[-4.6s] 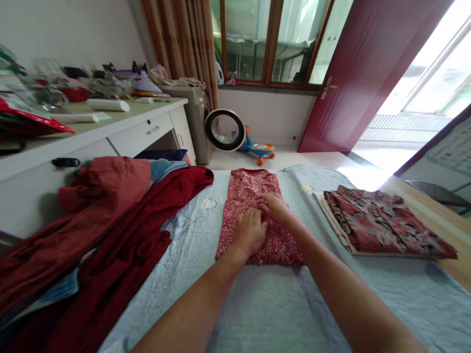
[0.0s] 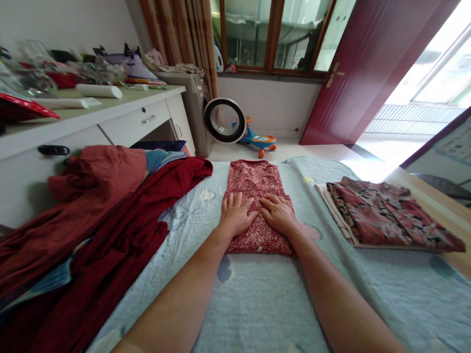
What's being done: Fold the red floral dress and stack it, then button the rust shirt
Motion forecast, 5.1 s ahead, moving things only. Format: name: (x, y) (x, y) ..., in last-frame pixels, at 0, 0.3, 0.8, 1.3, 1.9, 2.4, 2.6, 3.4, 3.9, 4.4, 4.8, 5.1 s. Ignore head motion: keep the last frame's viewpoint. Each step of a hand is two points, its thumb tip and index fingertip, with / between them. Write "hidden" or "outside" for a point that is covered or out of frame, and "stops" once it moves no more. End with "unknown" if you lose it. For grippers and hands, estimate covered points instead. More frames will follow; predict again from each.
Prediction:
left hand: (257, 212)/(252, 198) (257, 212)/(251, 197) (262, 214)/(263, 201) (264, 218)/(258, 191) (264, 217)/(260, 200) (264, 218)/(263, 202) (264, 219)/(263, 202) (270, 221)/(265, 203) (270, 222)/(264, 202) stops
right hand: (261, 208)/(258, 201) (261, 208)/(259, 197) (263, 208)/(262, 196) (262, 207)/(255, 203) (264, 207)/(263, 196) (266, 207)/(266, 202) (266, 206)/(267, 199) (272, 204)/(272, 202) (272, 205)/(274, 202) (275, 211)/(275, 200) (269, 225)/(273, 210) (278, 220)/(283, 207)

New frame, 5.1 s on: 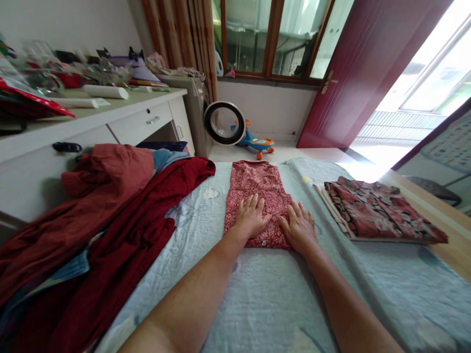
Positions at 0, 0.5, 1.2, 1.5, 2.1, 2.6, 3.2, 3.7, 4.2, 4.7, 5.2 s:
left hand: (271, 216)/(263, 200) (264, 210)/(263, 201) (250, 198)/(241, 187) (257, 204)/(258, 199) (249, 199)/(241, 192) (253, 203)/(252, 202) (255, 207)/(252, 197) (255, 206)/(251, 198) (252, 222)/(256, 214) (245, 228)/(245, 213) (228, 220)/(226, 210)
right hand: (280, 217)/(284, 205) (263, 224)/(266, 208) (260, 225)/(261, 209) (260, 225)/(262, 209) unknown

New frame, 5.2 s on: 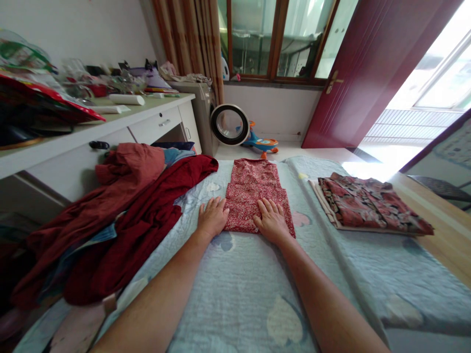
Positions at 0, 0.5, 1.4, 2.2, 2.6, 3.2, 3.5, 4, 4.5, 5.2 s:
red floral dress: (257, 195) (257, 195) (257, 195) (257, 195) (257, 195) (257, 195) (257, 195) (256, 193) (257, 195) (256, 186)
left hand: (227, 210)/(226, 201) (245, 218)/(244, 206) (252, 223)/(251, 209) (259, 234)/(264, 224) (255, 232)/(263, 224) (252, 229)/(260, 221) (247, 223)/(252, 220) (245, 218)/(249, 218) (239, 218)/(246, 216) (229, 193)/(232, 192)

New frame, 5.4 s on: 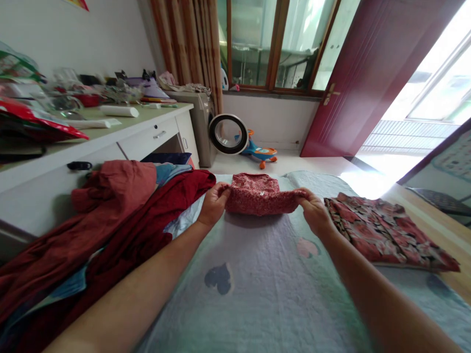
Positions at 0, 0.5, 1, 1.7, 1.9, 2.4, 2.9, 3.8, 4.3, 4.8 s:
red floral dress: (258, 197) (257, 184) (255, 191) (254, 189) (254, 189) (256, 189) (257, 189) (254, 282) (250, 292) (252, 305)
left hand: (231, 190)/(232, 190) (236, 160)/(239, 162) (239, 181)/(235, 177) (235, 184)/(228, 176) (237, 184)/(229, 177) unknown
right hand: (295, 197)/(292, 197) (280, 168)/(277, 166) (272, 185)/(273, 185) stops

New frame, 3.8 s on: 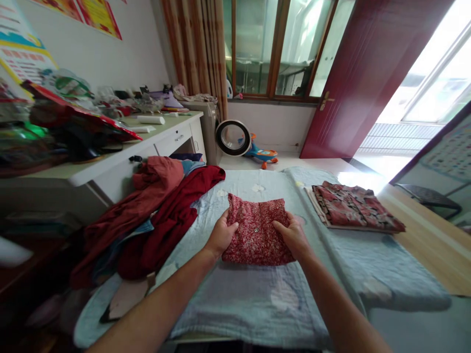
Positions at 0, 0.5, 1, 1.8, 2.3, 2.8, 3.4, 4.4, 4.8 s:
red floral dress: (257, 231) (254, 242) (255, 247) (251, 249) (249, 249) (249, 250) (248, 249) (254, 248) (254, 248)
left hand: (239, 225)/(240, 208) (230, 245)/(224, 222) (240, 246)/(243, 234) (243, 227)/(244, 217) (242, 221)/(240, 212) (241, 222)/(242, 214) (234, 211)/(234, 210) (248, 222)/(252, 217) (252, 232)/(255, 219)
right hand: (274, 222)/(274, 213) (279, 238)/(283, 224) (275, 237)/(275, 223) (259, 230)/(258, 226) (258, 219)/(257, 212) (260, 220)/(257, 217) (259, 216)/(256, 212) (256, 218)/(253, 216) (255, 226)/(256, 214)

